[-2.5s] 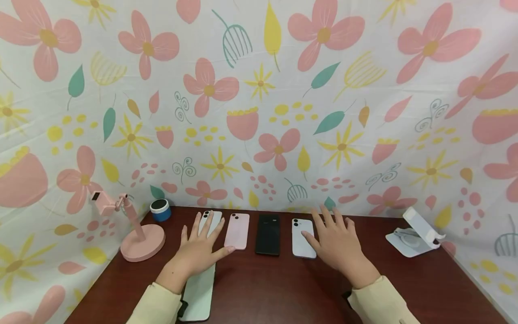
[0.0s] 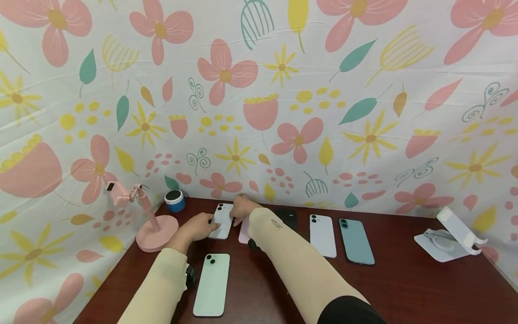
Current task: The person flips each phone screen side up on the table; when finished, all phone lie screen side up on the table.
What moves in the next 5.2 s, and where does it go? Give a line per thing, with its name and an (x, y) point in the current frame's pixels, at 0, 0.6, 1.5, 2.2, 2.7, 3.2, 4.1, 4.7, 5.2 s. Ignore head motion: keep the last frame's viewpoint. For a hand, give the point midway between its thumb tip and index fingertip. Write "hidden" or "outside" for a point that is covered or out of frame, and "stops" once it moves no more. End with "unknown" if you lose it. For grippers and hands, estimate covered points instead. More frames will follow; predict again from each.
right hand: (242, 210) (240, 210) (233, 204) (238, 210) (240, 211) (237, 203) (235, 201) (234, 198) (232, 197)

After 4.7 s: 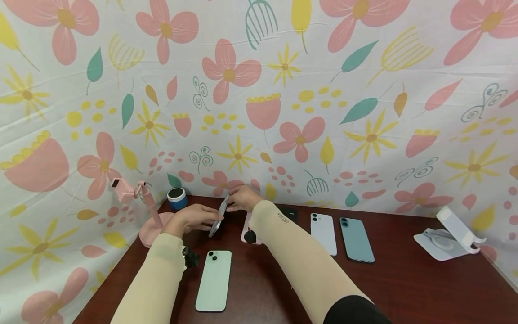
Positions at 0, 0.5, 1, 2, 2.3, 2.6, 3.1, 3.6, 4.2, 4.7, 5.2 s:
left hand: (230, 215) (227, 213) (225, 212) (219, 210) (219, 210) (217, 211) (216, 217) (215, 219) (219, 221) (219, 220) (222, 214)
right hand: (235, 197) (234, 196) (232, 196) (235, 203) (236, 204) (235, 205) (236, 208) (237, 207) (239, 207) (238, 203) (253, 193)

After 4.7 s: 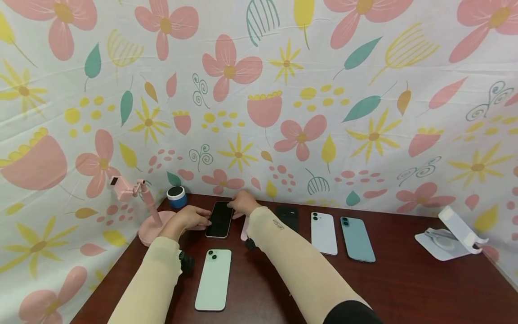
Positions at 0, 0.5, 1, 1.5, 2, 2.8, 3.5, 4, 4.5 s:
pink smartphone: (245, 229) (245, 229) (245, 229) (245, 229) (255, 225) stops
left hand: (219, 219) (222, 213) (236, 212) (249, 216) (254, 220) (255, 222) (255, 222) (257, 225) (255, 231)
right hand: (238, 202) (253, 192) (271, 206) (271, 211) stops

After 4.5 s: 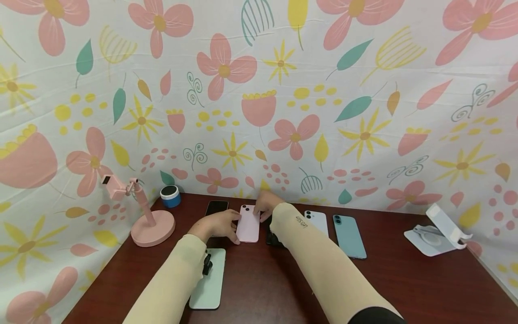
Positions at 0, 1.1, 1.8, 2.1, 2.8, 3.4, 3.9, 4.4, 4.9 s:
left hand: (249, 230) (250, 228) (249, 228) (250, 228) (249, 228) (251, 227) (256, 220) (255, 217) (254, 212)
right hand: (263, 212) (263, 212) (262, 208) (263, 207) (262, 201) (260, 198) (257, 199) stops

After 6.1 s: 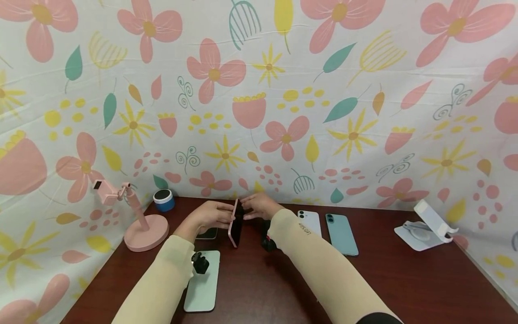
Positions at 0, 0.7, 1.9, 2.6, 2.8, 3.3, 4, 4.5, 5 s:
left hand: (243, 213) (239, 213) (237, 219) (238, 219) (238, 219) (239, 213) (258, 212) (269, 220) (273, 229)
right hand: (250, 203) (251, 207) (252, 209) (254, 208) (254, 209) (255, 205) (278, 200) (286, 210) (286, 211)

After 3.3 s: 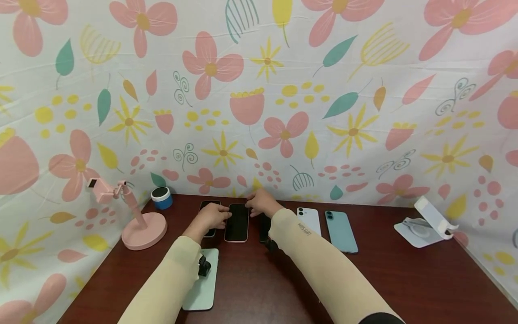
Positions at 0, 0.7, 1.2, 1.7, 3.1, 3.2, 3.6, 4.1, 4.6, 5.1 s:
left hand: (238, 211) (256, 210) (267, 218) (272, 227) (273, 233) stops
right hand: (254, 202) (277, 197) (285, 207) stops

